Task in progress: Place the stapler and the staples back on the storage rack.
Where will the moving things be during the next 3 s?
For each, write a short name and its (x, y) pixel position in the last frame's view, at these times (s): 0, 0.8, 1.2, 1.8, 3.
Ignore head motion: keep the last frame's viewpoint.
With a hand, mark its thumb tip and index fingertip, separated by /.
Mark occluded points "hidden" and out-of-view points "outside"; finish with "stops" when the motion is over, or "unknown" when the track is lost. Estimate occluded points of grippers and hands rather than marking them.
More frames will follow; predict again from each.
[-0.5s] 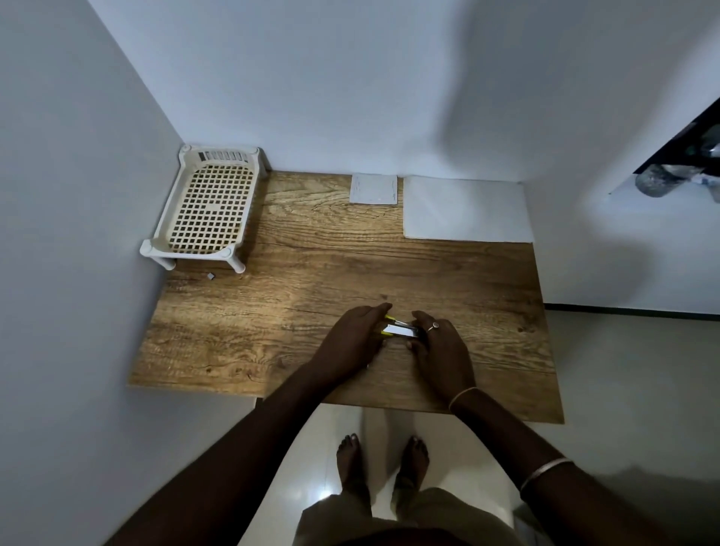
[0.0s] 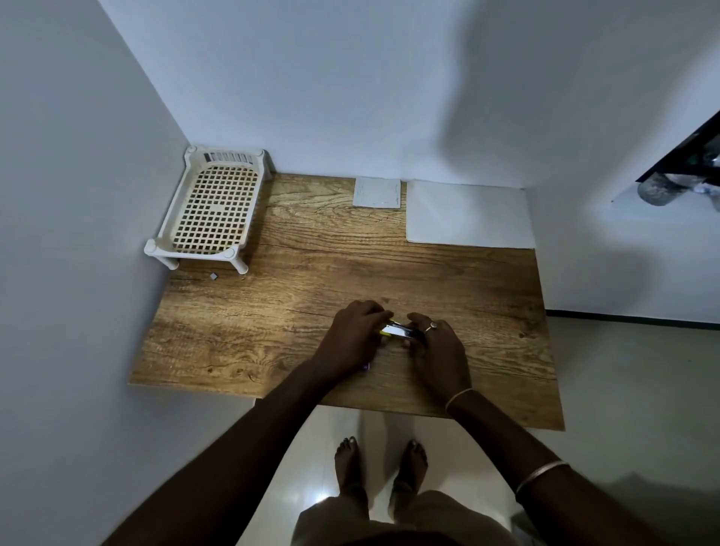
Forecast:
stapler and staple box bundle: (397, 331) (354, 359) (357, 360) (322, 312) (215, 209)
left hand: (382, 340)/(390, 310) (340, 372)/(344, 343) (346, 374)/(353, 347) (314, 319)/(321, 301) (216, 222)/(215, 204)
right hand: (413, 342)/(411, 316) (369, 363)/(365, 336) (366, 368)/(363, 332) (325, 317)/(323, 299) (229, 210)/(230, 205)

